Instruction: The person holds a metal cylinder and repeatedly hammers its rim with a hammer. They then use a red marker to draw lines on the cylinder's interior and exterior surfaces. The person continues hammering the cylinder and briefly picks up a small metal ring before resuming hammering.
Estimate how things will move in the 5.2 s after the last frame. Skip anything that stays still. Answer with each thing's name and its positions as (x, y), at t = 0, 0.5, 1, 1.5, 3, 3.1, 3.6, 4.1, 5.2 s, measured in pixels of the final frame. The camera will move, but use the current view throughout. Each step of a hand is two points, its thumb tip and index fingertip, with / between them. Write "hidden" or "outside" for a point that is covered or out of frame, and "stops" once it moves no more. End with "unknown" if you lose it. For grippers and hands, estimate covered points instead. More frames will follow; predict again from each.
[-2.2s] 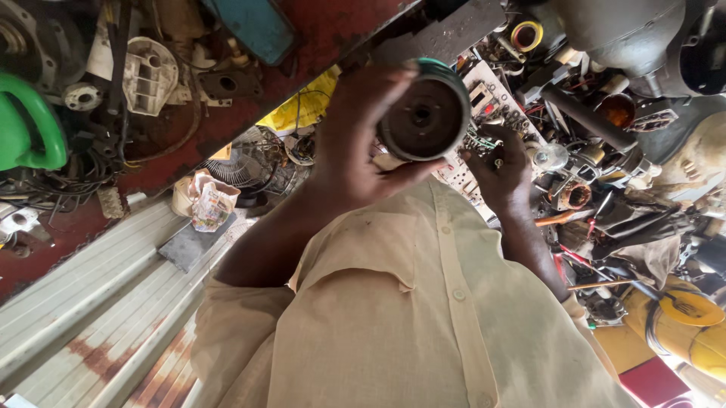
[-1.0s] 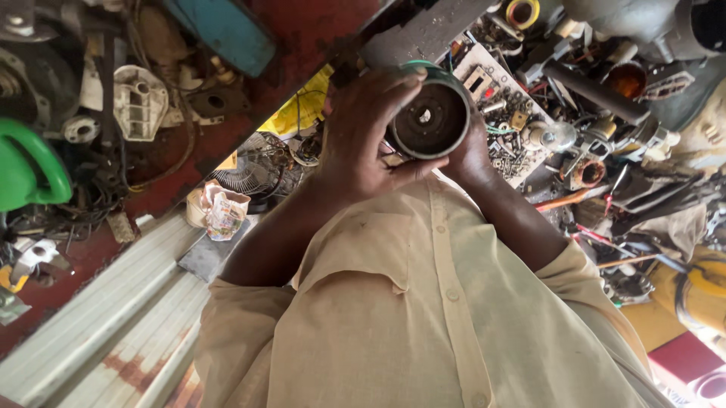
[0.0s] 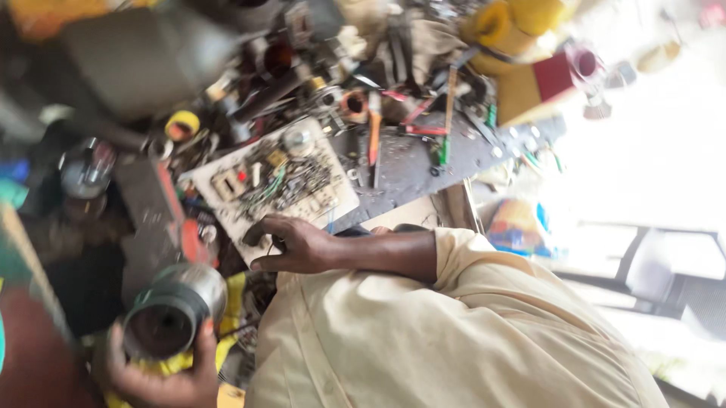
steel cylindrical jar with black base: (174, 312) (174, 311) (161, 301) (140, 316) (129, 319) (129, 319) (135, 317) (136, 315) (131, 311)
small brass ring bushing: hidden hidden hidden (245, 268) (142, 313) (145, 309) (135, 316) hidden hidden
left hand: (209, 324)/(119, 336) (206, 319)/(113, 329) (206, 297)/(115, 301) (194, 308)/(85, 319) (185, 309)/(66, 323) (185, 307)/(64, 323) (189, 306)/(69, 319) (196, 301)/(76, 312) (209, 295)/(91, 303)
right hand: (260, 268)/(255, 243) (275, 260)/(262, 254) (244, 299)/(233, 288) (262, 269)/(251, 263) (154, 304)/(120, 302) (157, 302)/(127, 297) (145, 310)/(116, 311) (137, 315)/(137, 321) (159, 310)/(162, 303)

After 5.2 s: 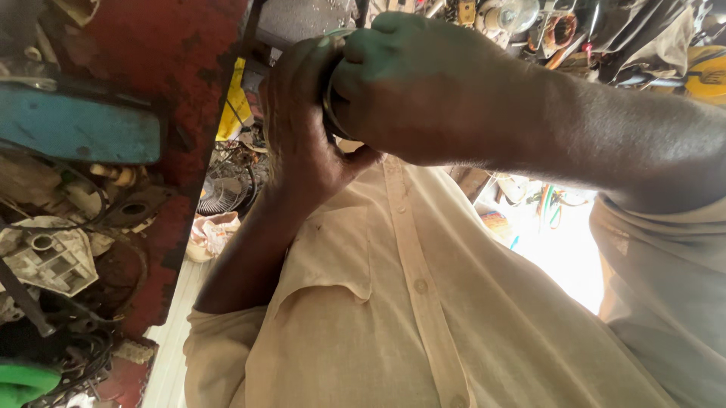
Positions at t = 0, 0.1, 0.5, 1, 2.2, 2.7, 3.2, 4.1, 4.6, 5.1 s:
steel cylindrical jar with black base: (336, 91) (336, 92) (339, 98) (357, 96) (333, 69) (322, 84) (306, 132) (302, 161) (306, 159) (310, 157)
small brass ring bushing: hidden hidden hidden hidden (314, 88) (301, 103) (304, 135) (302, 154) hidden hidden
left hand: (395, 133)/(328, 50) (396, 133)/(328, 51) (389, 134)/(331, 52) (397, 132)/(335, 53) (354, 121)/(279, 64) (349, 134)/(260, 77) (344, 152)/(264, 114) (337, 167)/(252, 138) (343, 166)/(256, 134) (346, 168)/(264, 130)
right hand: (367, 113)/(372, 108) (364, 114)/(371, 111) (366, 114)/(371, 113) (411, 110)/(404, 94) (522, 68)/(524, 68) (479, 34)/(473, 20) (472, 85)/(470, 82) (310, 149)/(301, 147) (318, 153)/(311, 154) (306, 171)/(297, 173)

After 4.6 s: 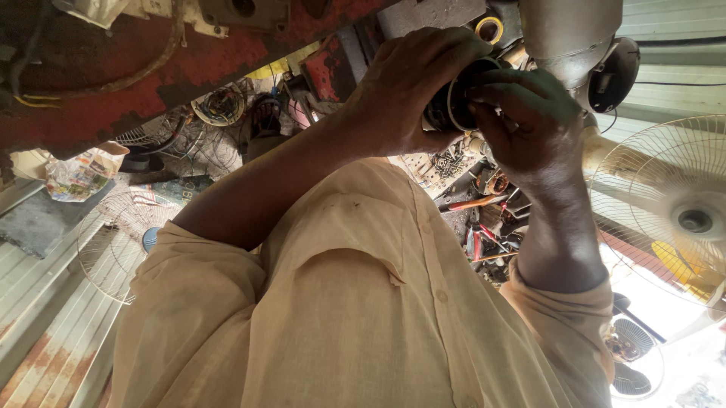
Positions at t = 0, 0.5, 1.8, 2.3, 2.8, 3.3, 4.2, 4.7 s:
steel cylindrical jar with black base: (458, 100) (457, 102) (454, 109) (449, 109) (442, 111) (473, 97) (454, 100) (465, 103)
steel-headed hammer: hidden hidden hidden hidden hidden (584, 78) (516, 86) (651, 138)
small brass ring bushing: hidden hidden hidden hidden hidden (475, 96) (456, 101) (469, 103)
left hand: (455, 133)/(477, 43) (451, 138)/(480, 47) (454, 140)/(482, 51) (454, 134)/(479, 44) (450, 139)/(477, 52) (458, 138)/(493, 48) (440, 140)/(467, 49) (448, 141)/(479, 54)
right hand: (476, 101)/(477, 96) (468, 104)/(472, 97) (485, 112)/(479, 114) (474, 110)/(472, 102) (458, 114)/(465, 90) (664, 115)/(706, 91) (516, 111)/(528, 100) (620, 201)/(629, 161)

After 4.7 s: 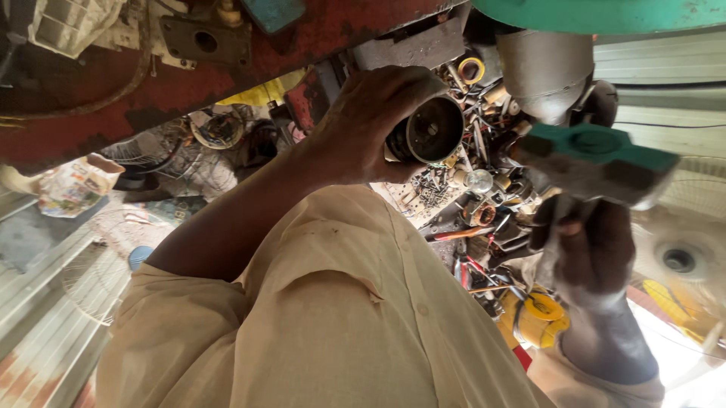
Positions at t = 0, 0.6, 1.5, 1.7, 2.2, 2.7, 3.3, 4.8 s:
steel cylindrical jar with black base: (429, 129) (419, 133) (418, 136) (424, 138) (427, 135) (421, 148) (429, 137) (407, 115)
steel-headed hammer: (592, 164) (488, 131) (483, 139) (592, 166) (524, 142) (487, 146) (519, 142) (519, 191)
small brass ring bushing: (432, 129) hidden hidden (427, 136) (427, 134) (428, 135) (429, 135) (406, 115)
left hand: (415, 164)/(437, 85) (415, 168)/(436, 90) (416, 170)/(435, 92) (413, 172)/(431, 91) (417, 172)/(434, 93) (421, 174)/(438, 99) (417, 174)/(435, 94) (406, 149)/(416, 72)
right hand: (573, 223)/(580, 186) (487, 188)/(485, 179) (492, 201)/(494, 182) (561, 221)/(574, 189) (521, 207)/(521, 204) (493, 195)/(503, 162) (503, 193)/(504, 175) (501, 224)/(519, 195)

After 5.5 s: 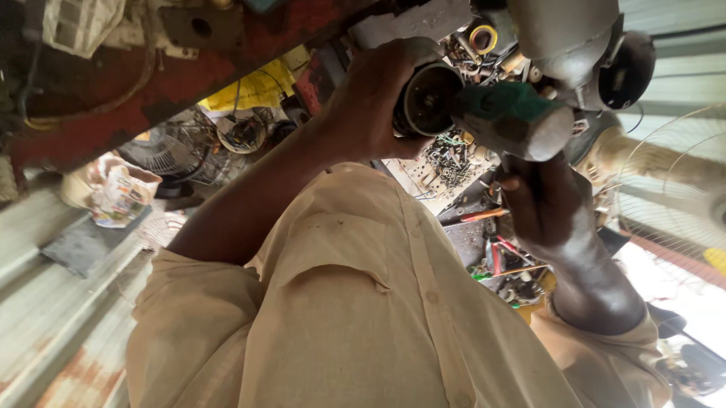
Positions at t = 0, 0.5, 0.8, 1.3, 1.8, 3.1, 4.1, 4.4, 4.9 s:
steel cylindrical jar with black base: (430, 100) (432, 107) (443, 109) (450, 111) (457, 115) (450, 115) (474, 110) (466, 116) (475, 118)
steel-headed hammer: (513, 121) (483, 106) (550, 123) (570, 119) (559, 122) (506, 117) (514, 245) (498, 250) (485, 234)
small brass ring bushing: (429, 100) (436, 105) (440, 108) (447, 109) (451, 113) hidden hidden hidden hidden
left hand: (429, 133)/(434, 51) (429, 142)/(433, 66) (431, 151)/(441, 62) (436, 155)/(443, 60) (441, 160)/(455, 70) (445, 156)/(462, 73) (452, 120)/(467, 96) (445, 122)/(454, 105) (452, 130)/(464, 104)
right hand: (514, 175)/(519, 142) (490, 160)/(491, 136) (516, 171)/(513, 170) (539, 174)/(541, 151) (535, 182)/(545, 143) (505, 170)/(510, 148) (497, 253)/(528, 251) (483, 252)/(505, 248) (473, 243)/(493, 237)

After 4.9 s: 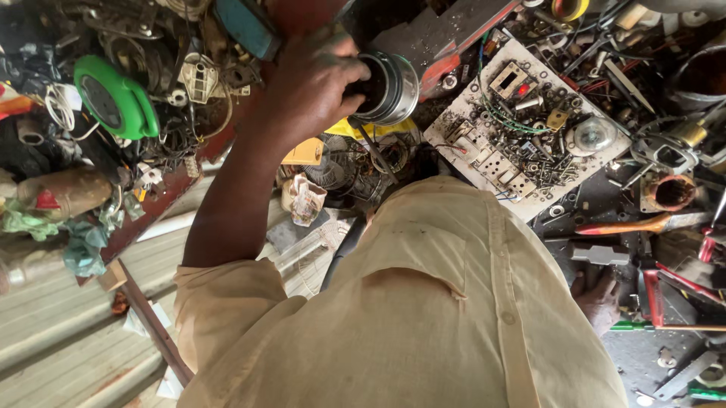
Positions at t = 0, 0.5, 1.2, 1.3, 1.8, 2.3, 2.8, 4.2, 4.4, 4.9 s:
steel cylindrical jar with black base: (386, 88) (393, 95) (398, 94) (397, 94) (395, 93) (390, 88) (393, 84) (351, 85) (381, 94) (545, 172)
small brass ring bushing: hidden hidden hidden hidden hidden hidden hidden (334, 70) (373, 76) hidden
left hand: (364, 102)/(362, 78) (373, 106)/(369, 89) (374, 107)/(373, 89) (375, 106)/(374, 88) (374, 115)/(371, 82) (395, 126)/(377, 82) (394, 116)/(380, 84) (281, 85)/(317, 55) (316, 78)/(356, 55) (527, 126)/(552, 143)
right hand: (580, 267)/(617, 262) (578, 267)/(612, 262) (579, 272)/(614, 271) (579, 272)/(614, 271) (578, 273)/(617, 268) (577, 271)/(616, 265) (575, 272)/(612, 266) (568, 269)/(606, 261) (573, 269)/(609, 264) (601, 275)/(615, 271)

